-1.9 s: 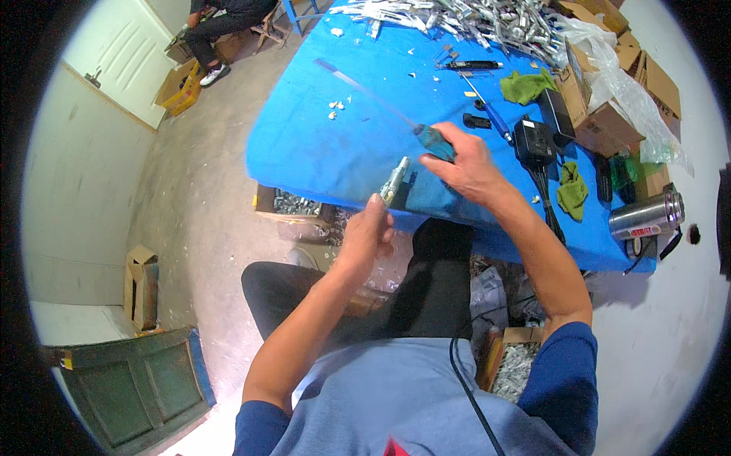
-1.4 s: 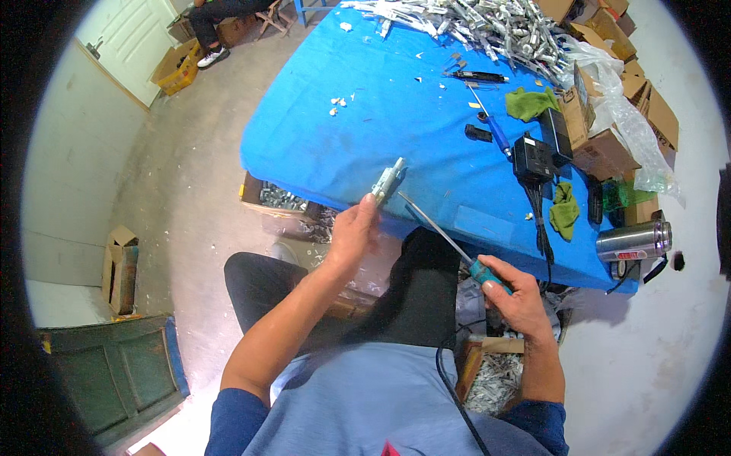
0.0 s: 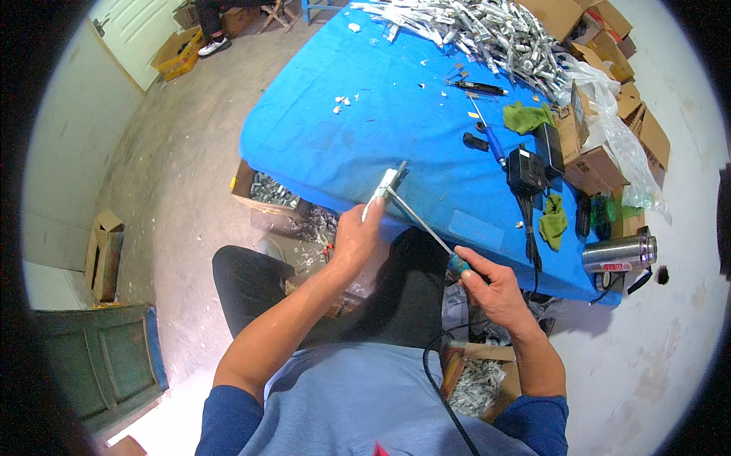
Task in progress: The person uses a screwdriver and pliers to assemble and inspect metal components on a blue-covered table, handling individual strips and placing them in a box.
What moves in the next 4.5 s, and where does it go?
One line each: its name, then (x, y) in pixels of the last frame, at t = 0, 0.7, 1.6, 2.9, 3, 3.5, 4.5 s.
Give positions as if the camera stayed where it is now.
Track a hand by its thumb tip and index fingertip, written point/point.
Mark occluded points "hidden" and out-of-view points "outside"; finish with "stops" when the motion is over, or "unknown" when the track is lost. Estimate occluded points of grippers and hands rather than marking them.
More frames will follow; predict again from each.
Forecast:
right hand: (465, 276)/(459, 254) (469, 266)/(462, 246) (459, 272)/(456, 246) (464, 262)/(449, 251) (463, 263)/(448, 252) (455, 273)/(451, 244) (443, 270)/(440, 243)

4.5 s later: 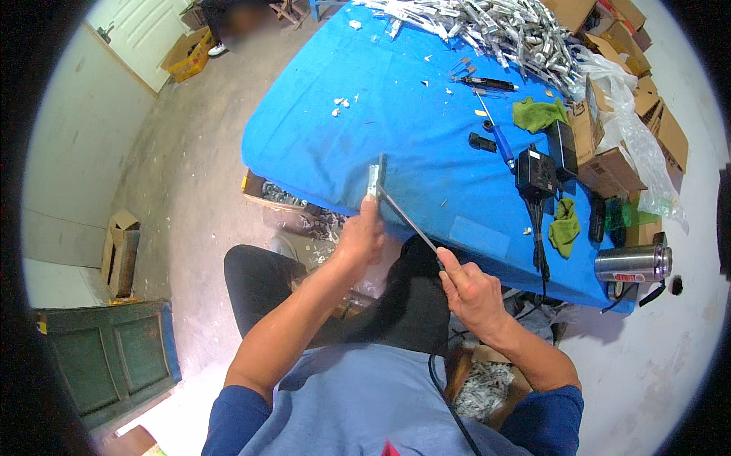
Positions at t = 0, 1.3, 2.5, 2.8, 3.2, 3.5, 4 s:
teal-handled long screwdriver: (432, 246) (435, 235) (429, 235) (431, 230) (430, 230) (429, 231) (428, 243)
silver metal strip component: (375, 182) (376, 179) (369, 177) (367, 177) (366, 176) (365, 175) (362, 192)
left hand: (370, 194)/(372, 231) (367, 191)/(354, 227) (363, 186)/(361, 220) (367, 187)/(358, 226) stops
right hand: (444, 278)/(441, 250) (457, 262)/(447, 240) (453, 263)/(442, 238) (456, 260)/(444, 234) (453, 266)/(442, 234) (449, 265)/(439, 236) (452, 270)/(442, 244)

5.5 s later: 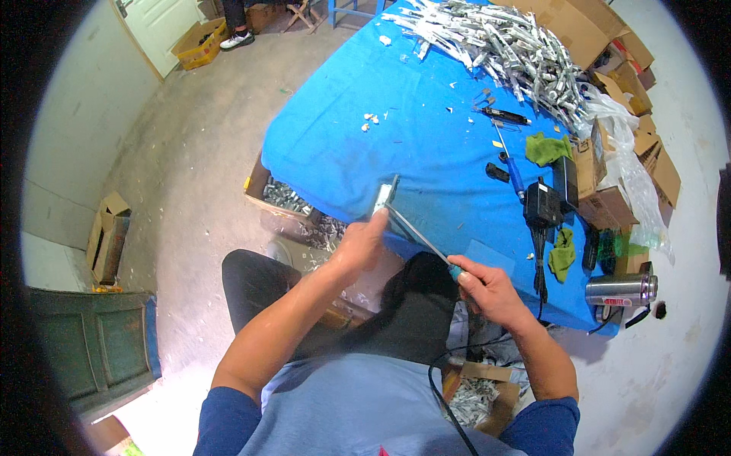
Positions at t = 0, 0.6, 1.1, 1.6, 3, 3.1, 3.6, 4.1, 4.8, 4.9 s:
teal-handled long screwdriver: (442, 256) (453, 253) (450, 250) (449, 248) (450, 236) (453, 236) (455, 246) (447, 245) stops
left hand: (382, 211)/(380, 245) (380, 213)/(365, 244) (380, 212)/(364, 244) (381, 210)/(379, 244) (377, 212)/(372, 243) (382, 215)/(376, 246) (379, 215)/(362, 247) (379, 214)/(366, 245) (379, 211)/(376, 244) (382, 209)/(380, 243)
right hand: (462, 277)/(451, 261) (473, 278)/(466, 257) (470, 277)/(463, 255) (469, 272)/(462, 252) (475, 248)/(459, 239) (471, 254)/(459, 240) (477, 271)/(468, 251) (468, 271)/(459, 250) (463, 271)/(455, 248) (462, 274)/(455, 250)

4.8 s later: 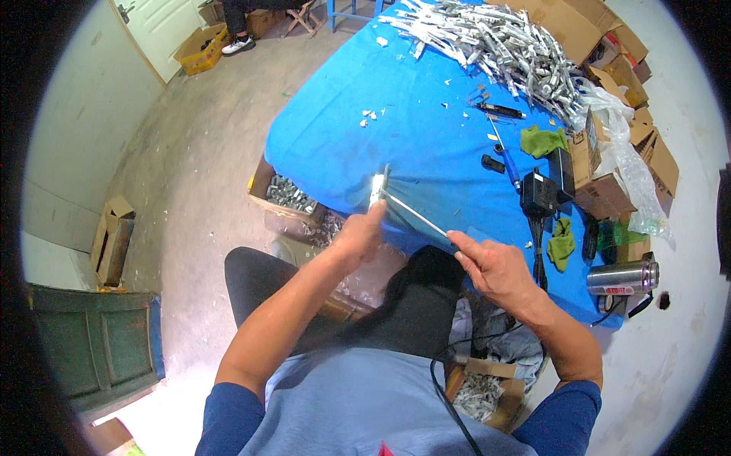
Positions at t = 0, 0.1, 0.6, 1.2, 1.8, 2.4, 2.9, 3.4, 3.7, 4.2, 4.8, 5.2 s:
right hand: (463, 258)/(454, 235) (463, 261)/(455, 236) (470, 245)/(458, 233) (465, 251)/(457, 231) (470, 247)/(457, 239) (459, 251)/(451, 234) (449, 270)/(446, 245) (465, 256)/(458, 238) (463, 259)/(456, 241) (463, 262)/(454, 237) (466, 246)/(456, 227) (460, 252)/(449, 228)

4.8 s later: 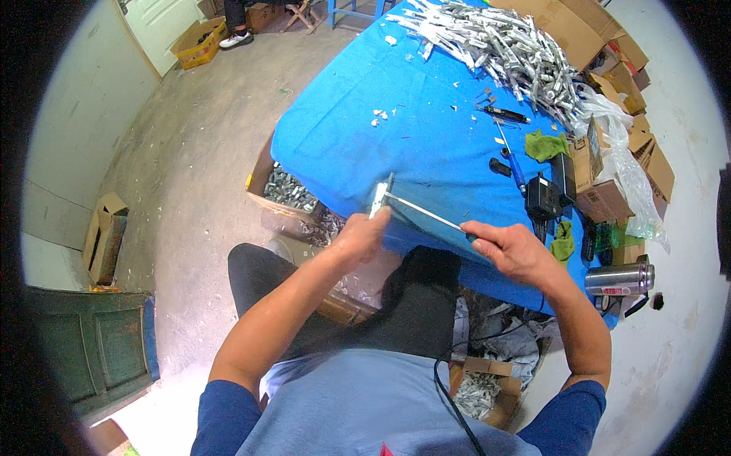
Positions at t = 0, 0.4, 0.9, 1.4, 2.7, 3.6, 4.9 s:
teal-handled long screwdriver: (456, 227) (452, 229) (449, 227) (445, 238) (449, 240) (448, 238) (429, 244)
right hand: (476, 248)/(465, 228) (470, 253)/(459, 230) (472, 253)/(458, 229) (462, 258)/(449, 239) (465, 262)/(467, 245) (460, 257)/(478, 255) (447, 251)/(445, 279)

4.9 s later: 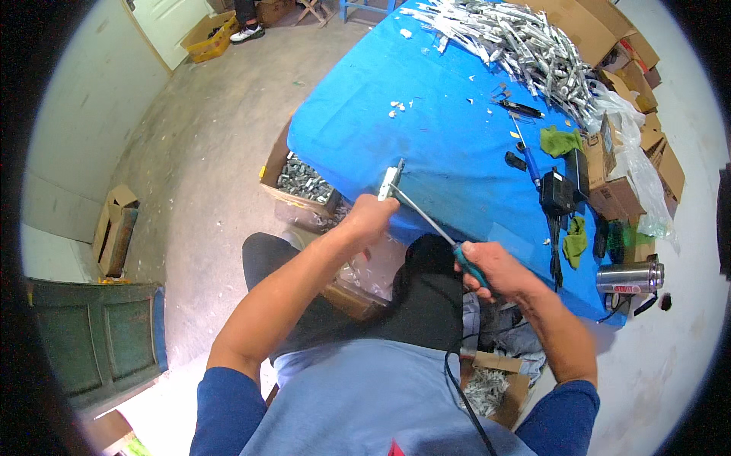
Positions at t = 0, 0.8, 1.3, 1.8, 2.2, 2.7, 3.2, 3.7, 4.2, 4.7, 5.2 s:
teal-handled long screwdriver: (448, 238) (456, 244) (461, 240) (466, 237) (458, 237) (458, 227) (452, 234) (460, 230) (453, 231) (471, 245) (473, 240)
silver metal strip component: (389, 182) (394, 191) (393, 190) (394, 191) (388, 188) (386, 188) (384, 187) (391, 190) (385, 189) (403, 203) (406, 199)
left hand: (395, 205)/(388, 223) (399, 213)/(389, 223) (399, 211)/(387, 228) (398, 212)/(388, 229) (399, 210)/(388, 221) (395, 210)/(384, 224) (395, 211)/(386, 223) (402, 214)/(394, 225) (397, 211)/(391, 225) (412, 221)/(392, 239) (417, 212)/(401, 236)
right hand: (465, 245)/(462, 273) (474, 274)/(471, 248) (480, 268)/(473, 240) (486, 265)/(479, 238) (478, 264)/(471, 237) (478, 252)/(466, 229) (469, 263)/(462, 240) (479, 261)/(470, 237) (470, 260)/(463, 237) (494, 272)/(485, 249) (493, 271)/(485, 246)

